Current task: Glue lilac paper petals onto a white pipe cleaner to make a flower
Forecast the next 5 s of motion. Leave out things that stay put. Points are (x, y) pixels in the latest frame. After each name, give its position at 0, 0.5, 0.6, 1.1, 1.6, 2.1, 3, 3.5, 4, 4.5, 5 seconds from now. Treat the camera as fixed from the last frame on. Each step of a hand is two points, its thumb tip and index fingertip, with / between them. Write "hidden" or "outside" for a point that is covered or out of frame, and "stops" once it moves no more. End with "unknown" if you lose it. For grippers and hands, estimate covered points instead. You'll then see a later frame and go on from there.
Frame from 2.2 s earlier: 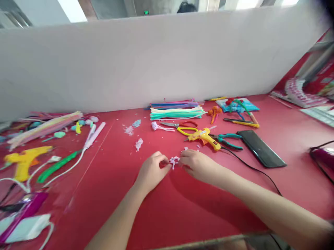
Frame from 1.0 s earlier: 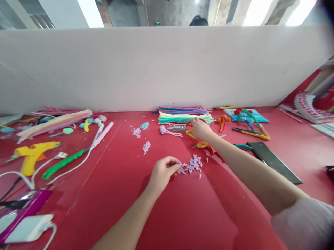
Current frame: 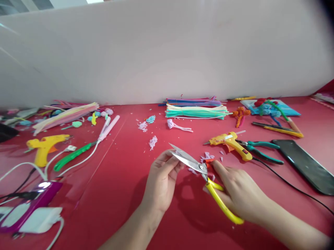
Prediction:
scissors with yellow and red handles: (204, 169) (204, 171) (204, 171) (202, 171) (202, 171) (202, 171) (212, 160) (206, 162) (201, 169) (201, 169) (203, 163)
small lilac petal: hidden hidden hidden hidden hidden hidden (206, 178) (180, 153) (174, 151) stops
left hand: (180, 158)/(178, 156) (179, 156)/(178, 156) (179, 156)/(177, 156) (178, 156)/(176, 155) (177, 156)/(176, 155) (176, 155)/(176, 154) (207, 181)/(206, 180) (183, 158)/(180, 157) (175, 155)/(175, 155) (175, 155)/(174, 155) (179, 155)/(178, 155)
right hand: (207, 184)/(211, 172) (211, 184)/(213, 178) (210, 184)/(214, 178) (208, 186)/(212, 180) (207, 187)/(213, 181) (207, 186)/(216, 185) (209, 181)/(215, 180) (208, 178)/(215, 172) (206, 181)/(212, 177) (204, 183)/(212, 176) (205, 176)/(215, 179)

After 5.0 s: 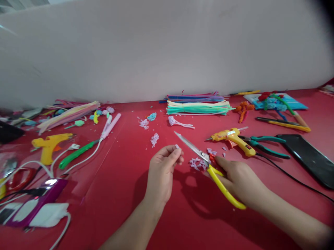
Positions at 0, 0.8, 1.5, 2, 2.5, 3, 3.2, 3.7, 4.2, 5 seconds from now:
scissors with yellow and red handles: (206, 159) (213, 158) (205, 164) (205, 164) (205, 165) (205, 157) (209, 158) (215, 157) (212, 159) (205, 165)
small lilac petal: hidden (208, 176) (175, 148) (176, 149) (176, 148) (179, 148) (197, 160) hidden hidden hidden
small lilac petal: hidden hidden hidden hidden hidden hidden hidden (209, 173) (182, 151) (175, 147)
left hand: (181, 151)/(180, 151) (211, 179)/(212, 178) (178, 152)/(178, 152) (178, 153)/(177, 153) (179, 152)/(178, 152) (181, 152)/(181, 152) (196, 162)/(198, 163) (210, 174)/(211, 175) (185, 155)/(182, 154) (177, 151)/(178, 151)
right hand: (208, 171)/(218, 174) (210, 176)/(213, 176) (208, 181)/(215, 172) (207, 182)/(217, 174) (208, 181)/(218, 176) (208, 172)/(215, 170) (206, 169)/(210, 172) (210, 171)/(214, 173) (209, 176)/(219, 172) (208, 177)/(219, 178)

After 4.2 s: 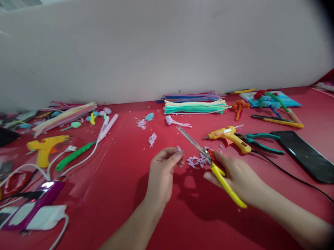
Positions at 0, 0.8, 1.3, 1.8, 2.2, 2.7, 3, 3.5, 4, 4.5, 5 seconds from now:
scissors with yellow and red handles: (208, 156) (202, 164) (201, 164) (201, 164) (205, 157) (212, 155) (218, 142) (217, 140) (206, 114) (204, 117) (204, 117)
small lilac petal: (179, 149) (171, 146) (170, 146) (170, 146) (175, 147) (200, 166) hidden hidden hidden hidden hidden
left hand: (181, 154)/(179, 153) (173, 150)/(175, 150) (172, 150)/(173, 149) (172, 151)/(173, 150) (176, 151)/(176, 152) (198, 170)/(201, 174) (195, 172)/(201, 176) (189, 166)/(191, 172) (188, 163)/(190, 169) (188, 166)/(191, 172) (194, 171)/(197, 179)
right hand: (206, 174)/(215, 170) (205, 175)/(216, 175) (206, 176)/(215, 174) (205, 174)/(215, 176) (205, 170)/(214, 169) (203, 167)/(206, 167) (209, 162)/(214, 167) (227, 150)/(232, 151) (214, 118)/(213, 113) (198, 156)/(195, 159) (206, 168)/(203, 169)

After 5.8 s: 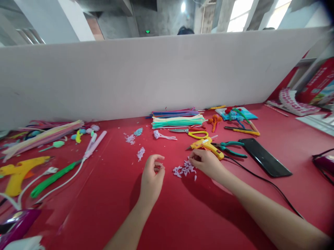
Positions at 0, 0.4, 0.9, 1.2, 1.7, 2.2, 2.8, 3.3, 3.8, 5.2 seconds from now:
pale white-lilac pipe cleaner: hidden hidden hidden hidden (169, 110) (204, 138) (211, 132) (228, 147) (238, 148) (215, 184)
left hand: (162, 166)/(163, 159) (166, 165)/(167, 163) (170, 169)/(170, 165) (169, 170)/(172, 167) (169, 168)/(171, 164) (154, 158)/(157, 154) (181, 168)/(182, 174) (186, 173)/(185, 178) (186, 178)/(185, 180) (184, 167)/(181, 167)
right hand: (191, 160)/(192, 163) (188, 164)/(193, 171) (177, 130)/(177, 130) (166, 128)/(166, 125) (169, 112)/(167, 112) (191, 149)/(186, 151) (192, 152)/(188, 154) (188, 172)/(183, 168) (189, 172)/(186, 170) (185, 170)/(186, 177)

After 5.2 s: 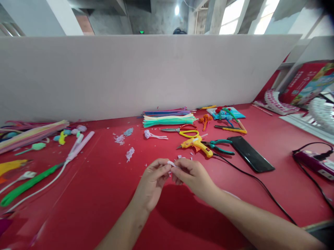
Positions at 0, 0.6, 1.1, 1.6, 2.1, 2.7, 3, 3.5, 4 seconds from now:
pale white-lilac pipe cleaner: (201, 181) (202, 175) (200, 175) (200, 176) (199, 177) (200, 178) (199, 179) (212, 185) (201, 180)
left hand: (171, 166)/(169, 166) (169, 163)/(168, 170) (171, 164)/(171, 169) (172, 166)/(173, 169) (172, 166)/(172, 172) (170, 174)/(173, 180) (169, 174)/(172, 180) (171, 166)/(169, 166) (173, 167)/(174, 170)
right hand: (173, 169)/(174, 175) (174, 169)/(174, 166) (176, 168)/(176, 168) (177, 168)/(177, 170) (178, 169)/(177, 171) (177, 173)/(179, 177) (178, 171)/(179, 174) (175, 170)/(175, 174) (176, 164)/(180, 175)

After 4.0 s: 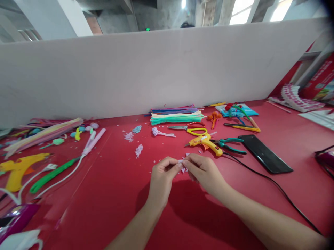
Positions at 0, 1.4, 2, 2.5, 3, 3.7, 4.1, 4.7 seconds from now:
pale white-lilac pipe cleaner: (211, 178) (221, 178) (223, 175) (217, 160) (211, 150) (209, 148) (209, 149) (213, 153)
left hand: (182, 164)/(182, 167) (182, 163)/(182, 165) (181, 164)/(182, 166) (178, 163)/(178, 166) (178, 165)/(180, 168) (175, 166)/(178, 170) (182, 167)/(182, 173) (180, 165)/(179, 172)
right hand: (185, 161)/(189, 172) (187, 164)/(183, 167) (185, 164)/(182, 166) (183, 168)/(180, 164) (185, 167)/(181, 167) (189, 164)/(187, 168) (187, 168)/(185, 169) (186, 166)/(185, 170)

